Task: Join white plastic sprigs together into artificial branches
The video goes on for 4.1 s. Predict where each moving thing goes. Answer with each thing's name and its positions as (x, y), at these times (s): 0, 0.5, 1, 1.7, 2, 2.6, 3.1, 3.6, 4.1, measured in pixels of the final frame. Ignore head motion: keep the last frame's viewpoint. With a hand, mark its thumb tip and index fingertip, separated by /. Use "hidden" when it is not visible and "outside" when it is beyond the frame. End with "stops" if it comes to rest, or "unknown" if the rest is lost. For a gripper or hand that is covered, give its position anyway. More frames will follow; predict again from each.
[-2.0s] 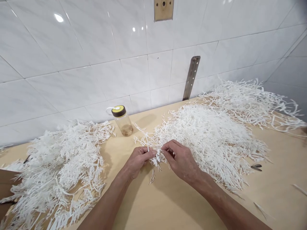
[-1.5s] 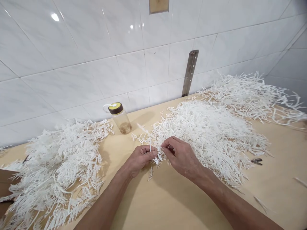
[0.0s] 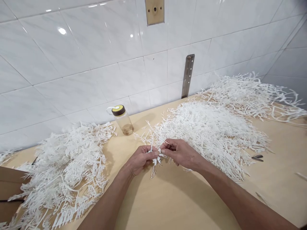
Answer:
left hand: (162, 153)/(158, 158) (162, 154)/(158, 157) (164, 155)/(159, 155) (167, 156)/(161, 156) (166, 156)/(161, 157) (164, 152)/(158, 155) (158, 148)/(154, 152) (161, 151)/(158, 153) (162, 151)/(157, 155)
right hand: (162, 151)/(163, 153) (163, 151)/(164, 154) (164, 152)/(165, 156) (167, 152)/(167, 156) (167, 154)/(168, 158) (167, 148)/(165, 152) (175, 138)/(174, 140) (167, 145)/(161, 144) (165, 151)/(166, 155)

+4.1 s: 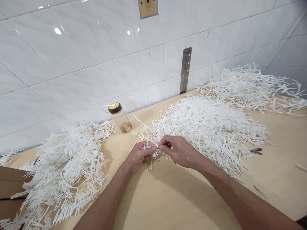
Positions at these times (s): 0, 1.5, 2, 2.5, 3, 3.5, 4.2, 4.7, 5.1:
white plastic branch with sprigs: (148, 141) (147, 139) (147, 140) (143, 138) (143, 137) (143, 137) (144, 138) stops
left hand: (158, 147)/(154, 151) (157, 144)/(152, 150) (156, 144)/(151, 151) (152, 139)/(148, 148) (153, 141)/(150, 146) (153, 139)/(151, 144) (155, 141)/(152, 146) (154, 139)/(152, 146) (156, 141)/(153, 150)
right hand: (161, 146)/(162, 151) (158, 146)/(158, 148) (159, 147)/(160, 152) (153, 160)/(153, 165) (170, 138)/(165, 136) (161, 144)/(161, 143) (157, 147)/(160, 153) (157, 144)/(160, 148) (157, 143)/(160, 147)

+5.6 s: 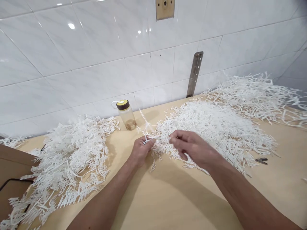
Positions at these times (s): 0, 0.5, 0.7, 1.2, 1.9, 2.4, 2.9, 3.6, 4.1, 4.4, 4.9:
white plastic branch with sprigs: (147, 134) (147, 135) (147, 136) (148, 135) (150, 136) (146, 134) (147, 135) (147, 135) (153, 138) (156, 136) (158, 137)
left hand: (158, 138)/(153, 144) (158, 137)/(156, 146) (158, 137)/(156, 146) (159, 138)/(156, 146) (163, 142)/(159, 147) (158, 137)/(157, 145) (160, 138)/(158, 145) (160, 138)/(157, 143) (154, 131)/(162, 132) (159, 135)/(165, 131) (167, 144)/(166, 141)
right hand: (171, 138)/(173, 144) (164, 144)/(162, 142) (160, 143)/(160, 144) (160, 142)/(161, 146) (164, 147)/(168, 152) (169, 147)/(170, 150) (159, 143)/(159, 143) (153, 157)/(157, 163) (163, 146)/(166, 152) (161, 144)/(160, 143) (166, 135)/(169, 138)

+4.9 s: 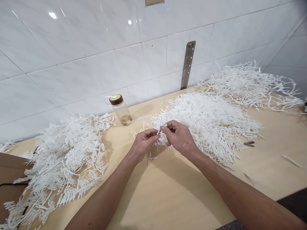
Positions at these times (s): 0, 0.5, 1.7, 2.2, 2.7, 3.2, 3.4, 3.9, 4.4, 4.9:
white plastic branch with sprigs: (153, 130) (151, 129) (148, 131) (148, 131) (144, 129) stops
left hand: (162, 136)/(161, 134) (159, 136)/(154, 137) (158, 131)/(155, 137) (158, 133)/(154, 138) (155, 130)/(152, 138) (156, 133)/(153, 139) (155, 133)/(153, 138) stops
right hand: (161, 128)/(163, 130) (160, 130)/(164, 133) (159, 135)/(163, 140) (160, 138)/(161, 142) (161, 152)/(161, 156) (158, 138)/(154, 141) (157, 137)/(154, 140) (157, 138)/(157, 140) stops

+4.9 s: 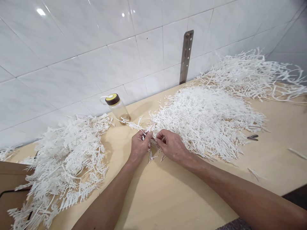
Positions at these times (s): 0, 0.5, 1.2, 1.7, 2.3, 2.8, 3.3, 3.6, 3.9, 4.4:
right hand: (158, 139)/(157, 140) (157, 138)/(157, 141) (158, 138)/(156, 139) (158, 139)/(157, 142) (157, 140)/(159, 146) (153, 148)/(154, 151) (156, 137)/(155, 138) (157, 138)/(157, 142) (157, 138)/(156, 143) (156, 140)/(159, 144)

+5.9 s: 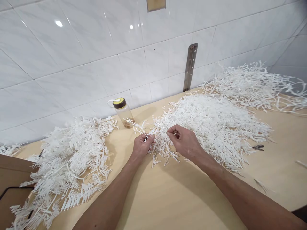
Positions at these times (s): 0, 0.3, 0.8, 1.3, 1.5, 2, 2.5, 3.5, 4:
white plastic branch with sprigs: (144, 132) (146, 133) (148, 134) (148, 133) (147, 132) (146, 132) (150, 133) (155, 137) (156, 137)
left hand: (156, 135)/(153, 141) (157, 135)/(154, 140) (159, 137)/(156, 142) (159, 135)/(155, 140) (153, 131)/(156, 134) (151, 132)/(150, 137) (150, 130)/(154, 131) (158, 134)/(159, 144) (161, 137)/(161, 140)
right hand: (169, 134)/(168, 135) (160, 141)/(160, 144) (160, 143)/(160, 147) (162, 145)/(161, 149) (170, 134)/(169, 134) (150, 182)/(136, 183) (166, 136)/(161, 134) (163, 138)/(163, 138) (164, 137)/(163, 141)

